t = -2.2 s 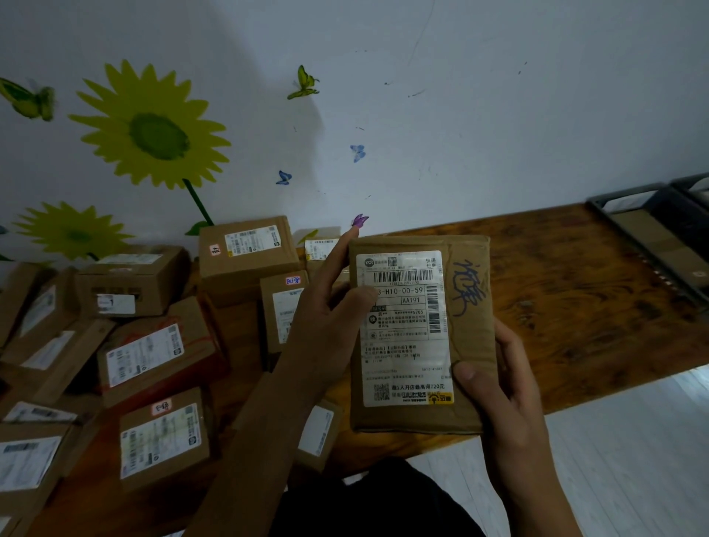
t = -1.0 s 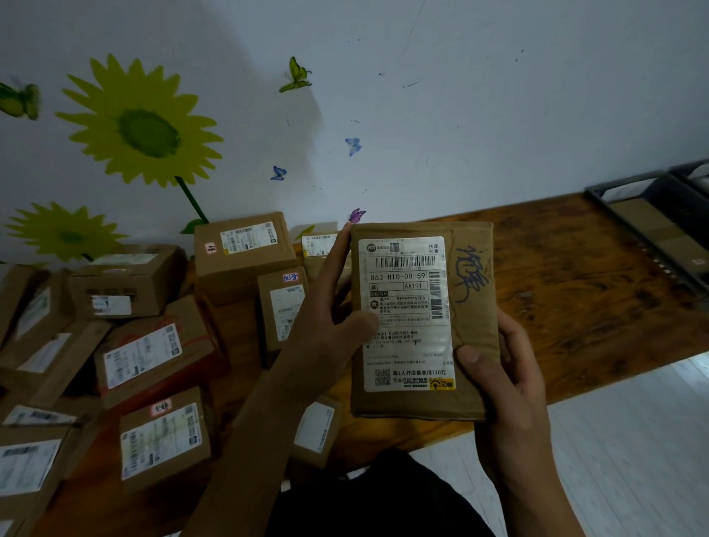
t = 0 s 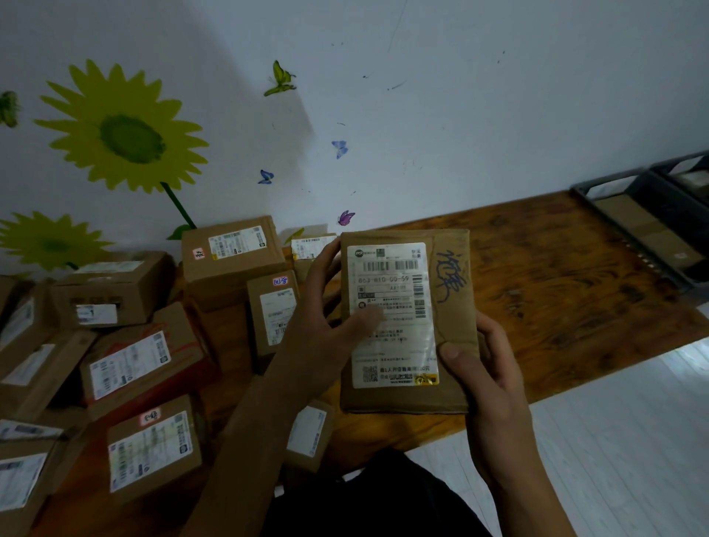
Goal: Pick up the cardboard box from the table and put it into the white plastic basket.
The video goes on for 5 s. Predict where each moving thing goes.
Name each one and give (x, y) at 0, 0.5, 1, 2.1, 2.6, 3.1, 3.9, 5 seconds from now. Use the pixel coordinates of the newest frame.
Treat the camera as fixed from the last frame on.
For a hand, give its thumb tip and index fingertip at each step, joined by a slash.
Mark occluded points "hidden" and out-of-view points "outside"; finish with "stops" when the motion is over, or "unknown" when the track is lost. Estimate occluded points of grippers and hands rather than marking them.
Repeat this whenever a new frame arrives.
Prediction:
cardboard box with blue handwriting: (408, 321) (410, 327) (565, 314) outside outside outside outside outside
left hand: (385, 311)/(347, 236) (440, 289)/(349, 227) (532, 325)/(525, 294) outside outside outside outside outside
right hand: (450, 352)/(447, 308) (438, 352)/(456, 307) (594, 345)/(582, 318) outside outside outside outside outside

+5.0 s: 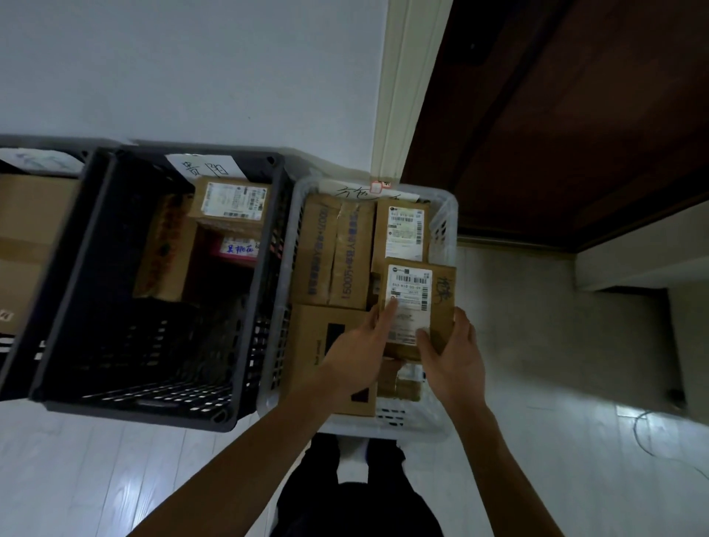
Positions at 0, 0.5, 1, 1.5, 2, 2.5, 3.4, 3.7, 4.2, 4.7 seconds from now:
cardboard box with blue handwriting: (417, 309) (417, 355) (419, 358) (420, 353) (410, 367) (406, 359) (403, 381) stops
left hand: (387, 349)/(392, 292) (408, 410)/(400, 346) (401, 417)/(405, 353) (383, 391)/(387, 354) (393, 377)/(392, 364) (387, 374)/(382, 343) (386, 361)/(394, 323) (390, 346)/(378, 304) (371, 350)/(358, 315) (368, 350)/(354, 319)
right hand: (421, 328)/(451, 305) (423, 380)/(455, 341) (393, 390)/(455, 348) (377, 386)/(448, 343) (425, 387)/(430, 369) (415, 369)/(430, 352) (403, 350)/(407, 328) (399, 348)/(409, 324) (386, 353)/(402, 335) (383, 353)/(401, 332)

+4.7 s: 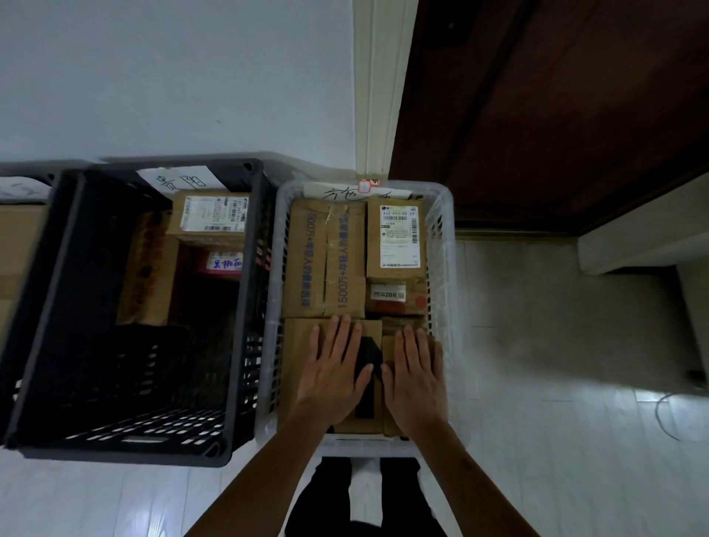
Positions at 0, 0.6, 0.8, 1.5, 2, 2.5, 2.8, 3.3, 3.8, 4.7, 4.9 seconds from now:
left hand: (368, 361)/(351, 328) (358, 335)/(345, 285) (356, 310)/(336, 248) unknown
right hand: (384, 363)/(402, 337) (392, 324)/(414, 286) (392, 301)/(419, 250) unknown

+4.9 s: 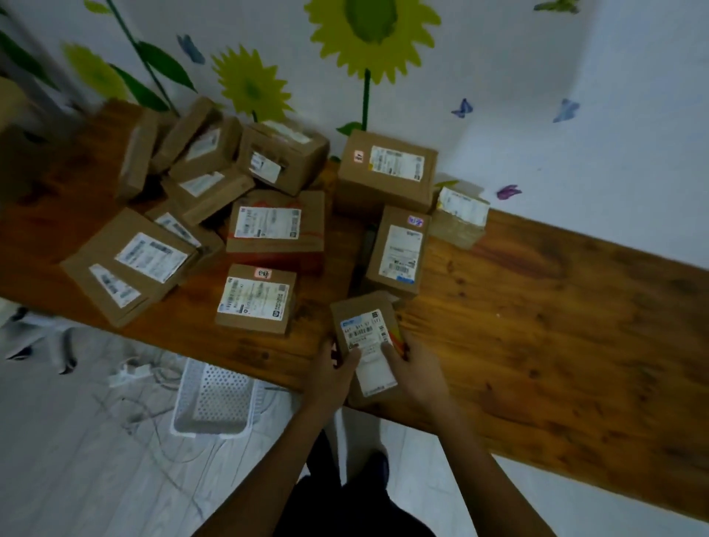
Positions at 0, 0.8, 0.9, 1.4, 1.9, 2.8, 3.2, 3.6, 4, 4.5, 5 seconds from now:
cardboard box with yellow and red tape: (370, 348) (512, 380) (522, 386) (543, 399) (555, 408) (559, 422) (558, 418) (566, 420) (570, 420) (574, 419) (569, 415)
left hand: (359, 347)/(351, 336) (561, 406)/(517, 386) (575, 401)/(532, 398) (611, 418)/(581, 431) (632, 441)/(597, 444) (627, 478)/(591, 457) (630, 484)/(599, 455) (637, 496)/(606, 460) (644, 509)/(613, 463) (633, 512)/(623, 466) (601, 512)/(611, 462)
right hand: (385, 343)/(386, 338) (634, 469)/(618, 389) (682, 522)/(641, 403) outside/(693, 434) outside/(706, 442) outside outside outside outside outside outside

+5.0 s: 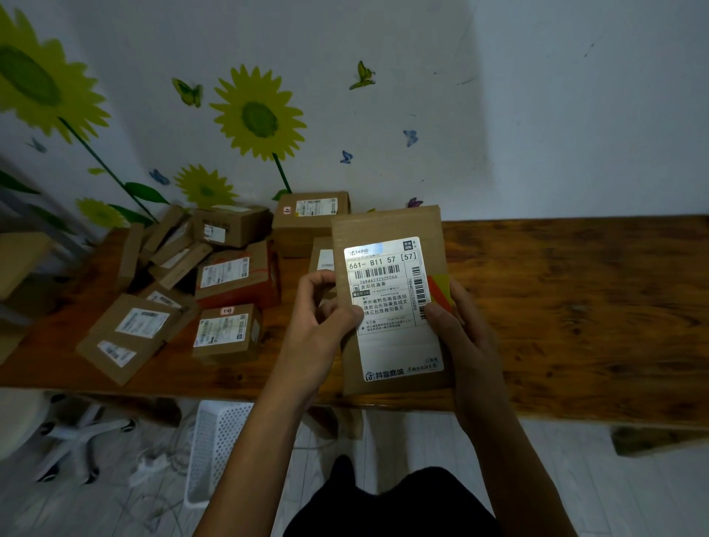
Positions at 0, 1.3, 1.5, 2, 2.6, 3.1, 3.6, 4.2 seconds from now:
cardboard box with yellow and red tape: (392, 300) (404, 291) (401, 293) (397, 296) (398, 305) (405, 285) (377, 305) (498, 302)
left hand: (356, 312)/(347, 280) (386, 334)/(361, 265) (371, 308)/(356, 270) (367, 282)/(353, 277) (374, 306)/(353, 286) (379, 328)/(353, 287) (351, 306)/(335, 281) (476, 294)/(485, 278)
right hand: (427, 312)/(431, 272) (436, 305)/(439, 268) (433, 306)/(439, 268) (427, 310)/(435, 271) (425, 326)/(440, 269) (420, 331)/(436, 281) (395, 331)/(411, 288) (518, 312)/(537, 296)

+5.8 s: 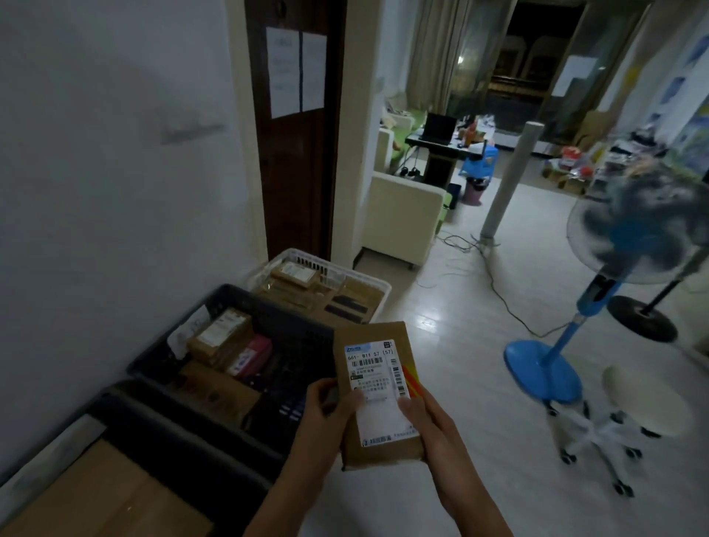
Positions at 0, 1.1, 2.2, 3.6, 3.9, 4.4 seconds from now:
cardboard box with yellow and red tape: (379, 394) (334, 249) (309, 266) (310, 260) (312, 257) (314, 263)
small cardboard box with clear tape: (295, 275) (295, 275) (295, 275) (313, 231) (319, 231) (322, 237)
left hand: (358, 384)/(342, 379) (326, 245)/(324, 254) (307, 266)/(300, 275) (307, 258)/(300, 270) (309, 256)/(300, 264) (312, 257)/(294, 254)
right hand: (401, 393)/(397, 371) (343, 246)/(337, 246) (307, 254)/(299, 251) (321, 227)/(317, 217) (324, 228)/(321, 218) (327, 234)/(325, 223)

